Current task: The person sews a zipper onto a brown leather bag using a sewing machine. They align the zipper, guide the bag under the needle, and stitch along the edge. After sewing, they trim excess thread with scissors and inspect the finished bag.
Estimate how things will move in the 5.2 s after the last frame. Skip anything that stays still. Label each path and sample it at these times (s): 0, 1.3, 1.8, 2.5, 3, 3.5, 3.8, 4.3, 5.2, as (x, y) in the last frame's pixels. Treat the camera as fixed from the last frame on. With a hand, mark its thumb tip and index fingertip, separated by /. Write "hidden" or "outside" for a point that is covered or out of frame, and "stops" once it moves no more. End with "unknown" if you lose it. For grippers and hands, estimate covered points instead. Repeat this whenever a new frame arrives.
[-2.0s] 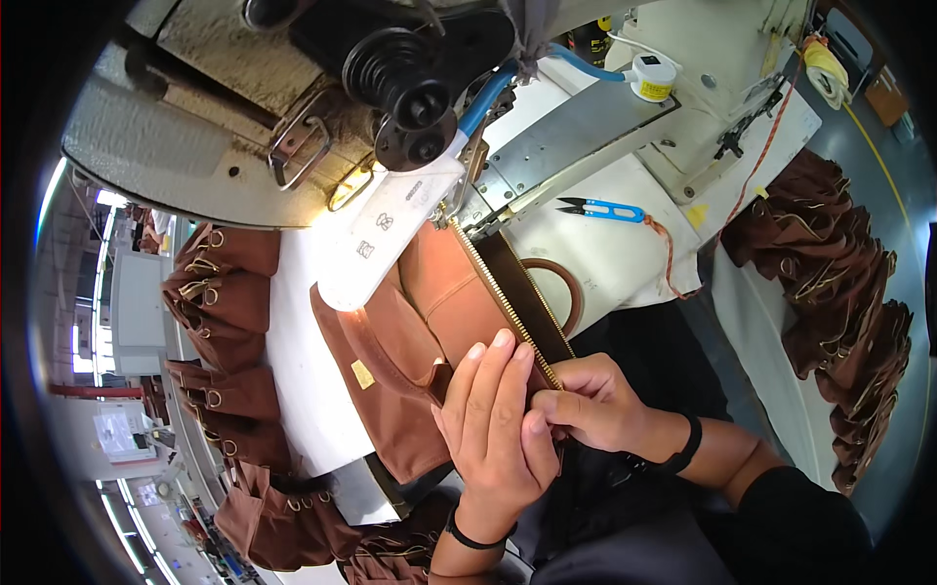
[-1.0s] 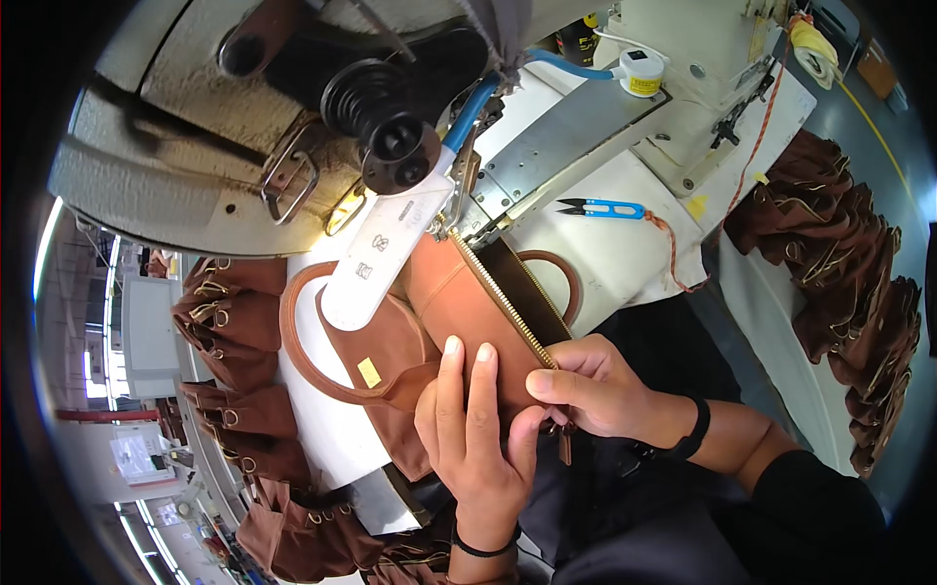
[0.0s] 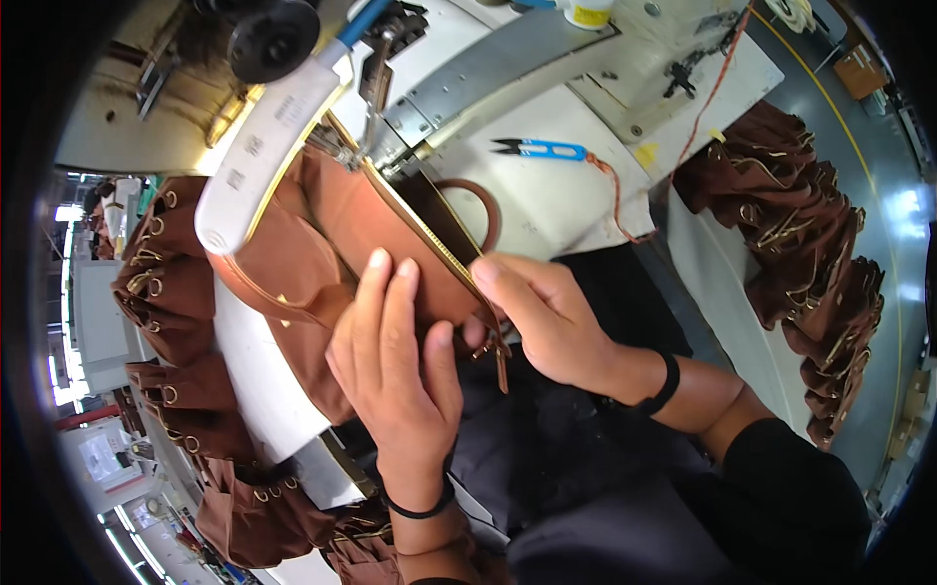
brown leather bag with zipper: (348, 271) (318, 285) (313, 281) (289, 275) (285, 240) (286, 249) (287, 255) (286, 275) (270, 269)
left hand: (439, 320)/(404, 264) (443, 315)/(380, 211) (446, 306)/(396, 219) (388, 260)/(376, 213) (422, 250)/(371, 214) (374, 243)/(363, 217) (376, 240)/(374, 224) (382, 247)/(380, 226) (356, 214)/(355, 197)
right hand: (481, 264)/(465, 308) (443, 277)/(455, 313) (434, 253)/(433, 289) (401, 209)/(407, 247) (397, 183)/(389, 210) (398, 209)/(395, 223) (395, 215)/(393, 229) (405, 216)/(398, 234) (383, 187)/(374, 208)

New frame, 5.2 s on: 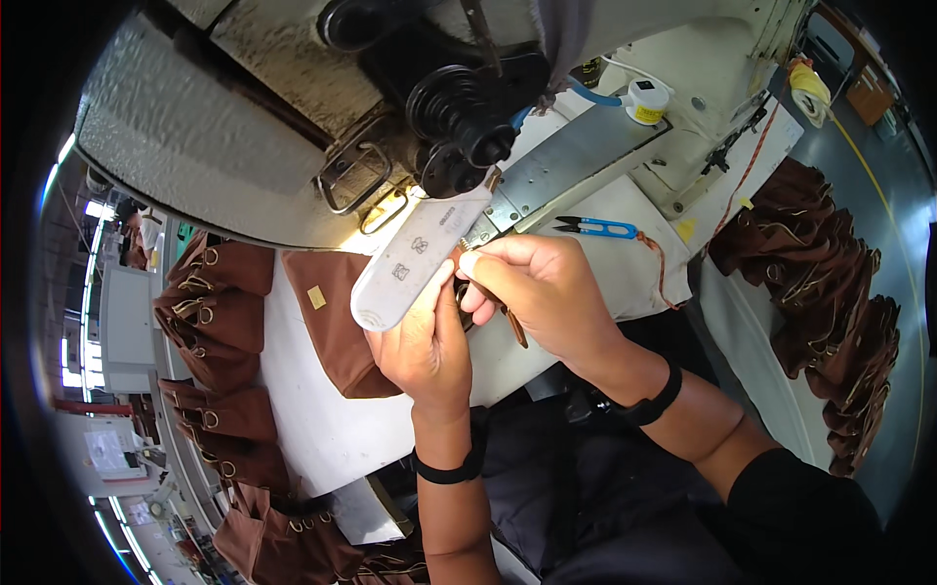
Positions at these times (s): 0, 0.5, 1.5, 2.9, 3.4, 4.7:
brown leather bag with zipper: (356, 322) (348, 315) (419, 301) (438, 381) (401, 287) (362, 251)
left hand: (439, 279)/(442, 265) (435, 267)/(435, 253) (402, 251)/(399, 223) (433, 277)/(417, 188) (390, 330)/(383, 259) (439, 262)/(435, 260)
right hand: (471, 260)/(459, 276) (492, 260)/(500, 284) (489, 262)/(492, 274) (488, 239)/(504, 244) (493, 265)/(498, 254) unknown

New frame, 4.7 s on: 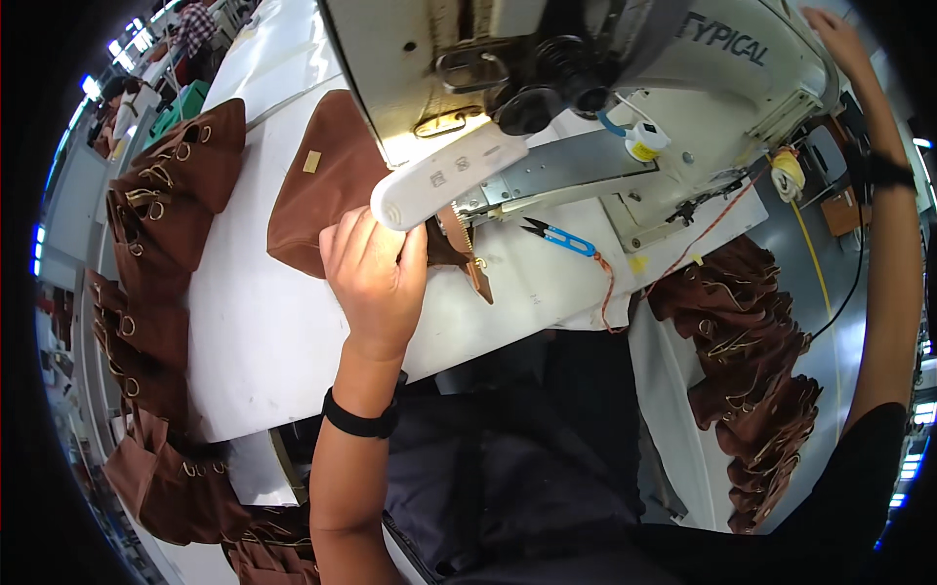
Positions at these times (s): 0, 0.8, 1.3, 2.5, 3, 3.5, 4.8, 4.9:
brown leather bag with zipper: (344, 187) (339, 211) (338, 214) (346, 216) (338, 191) (354, 185) (361, 305) (364, 311)
left hand: (412, 222)/(410, 218) (409, 217)/(415, 205) (412, 215)/(418, 201) (413, 209)/(421, 202) (421, 212)/(428, 208) (448, 211)/(451, 198) (387, 210)/(390, 207) (391, 210)/(390, 208)

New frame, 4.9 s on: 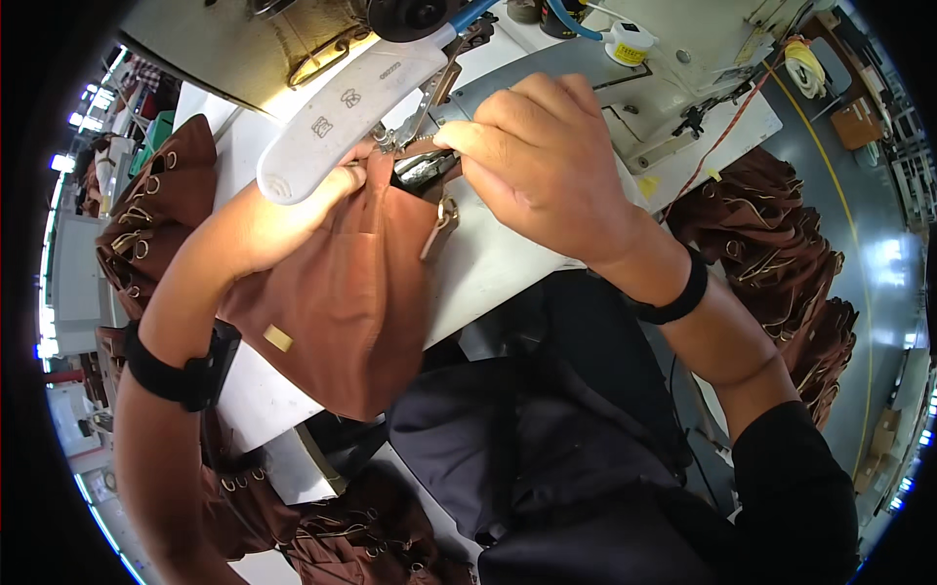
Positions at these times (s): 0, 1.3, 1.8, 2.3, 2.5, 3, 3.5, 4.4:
brown leather bag with zipper: (346, 290) (400, 320) (406, 330) (414, 324) (420, 320) (415, 314) (420, 312) (425, 304)
left hand: (356, 173)/(359, 171) (371, 182)/(386, 182) (377, 205)/(388, 196) (408, 208)/(408, 187) (411, 204)/(411, 194) (395, 194)/(399, 185) (409, 190)/(403, 172) (407, 186)/(400, 159)
right hand: (468, 160)/(457, 151) (447, 214)/(422, 199) (435, 215)/(403, 207) (444, 206)/(412, 191) (451, 202)/(417, 187) (445, 189)/(413, 184) (443, 167)/(453, 163) (449, 131)/(469, 132)

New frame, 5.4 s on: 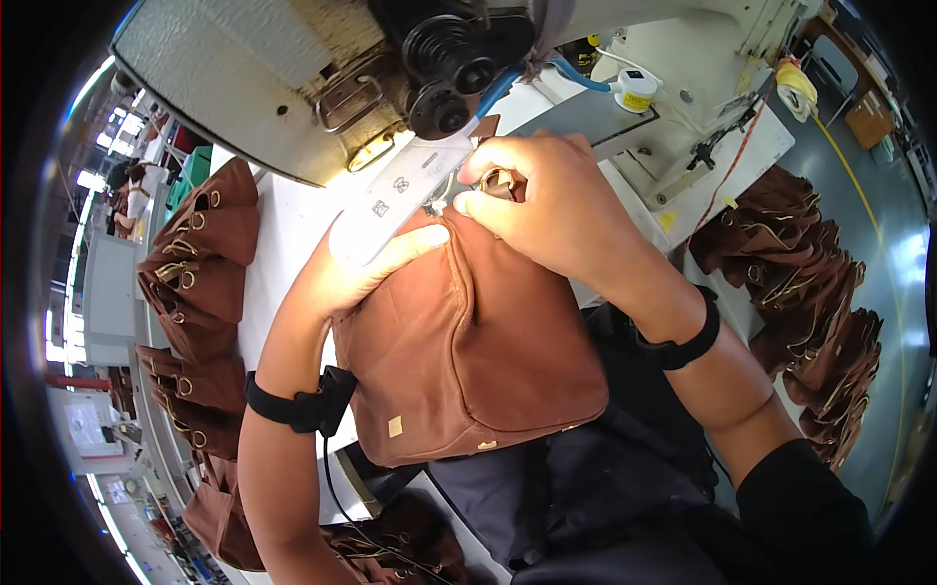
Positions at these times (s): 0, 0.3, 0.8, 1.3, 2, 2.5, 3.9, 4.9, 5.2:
brown leather bag with zipper: (461, 339) (463, 342) (461, 339) (463, 338) (454, 339) (457, 342) (342, 287) (367, 282) (354, 291)
left hand: (436, 238)/(431, 203) (440, 237)/(428, 201) (437, 228)/(421, 224) (432, 234)/(425, 181) (434, 239)/(411, 216) (426, 236)/(405, 203) (434, 294)/(425, 235) (451, 297)/(422, 233) (453, 294)/(430, 236)
right hand: (473, 200)/(471, 192) (473, 201)/(475, 202) (470, 196)/(472, 199) (468, 195)/(472, 196) (460, 199)/(468, 195) (466, 190)/(471, 187) (438, 193)/(487, 269) (456, 255)/(431, 249) (468, 252)/(438, 245)

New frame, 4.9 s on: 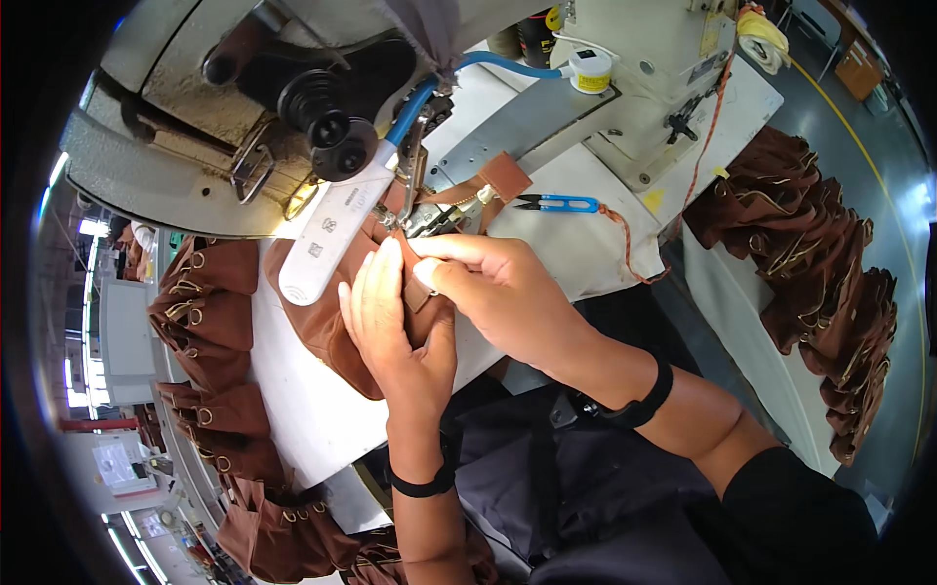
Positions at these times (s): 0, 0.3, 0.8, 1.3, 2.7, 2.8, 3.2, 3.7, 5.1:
brown leather bag with zipper: (351, 300) (341, 309) (340, 312) (342, 304) (346, 309) (346, 313) (346, 313) (339, 309) (341, 261)
left hand: (438, 303)/(398, 247) (439, 301)/(405, 249) (448, 294)/(402, 247) (438, 274)/(414, 235) (424, 283)/(407, 278) (425, 286)/(408, 279) (423, 282)/(402, 275) (421, 274)/(407, 272) (416, 235)/(409, 242)
right hand: (430, 265)/(409, 261) (442, 261)/(415, 256) (437, 249)/(417, 261) (452, 273)/(426, 260) (445, 269)/(427, 263) (447, 271)/(427, 265) (449, 264)/(420, 265) (444, 272)/(424, 275) (462, 227)/(440, 226)

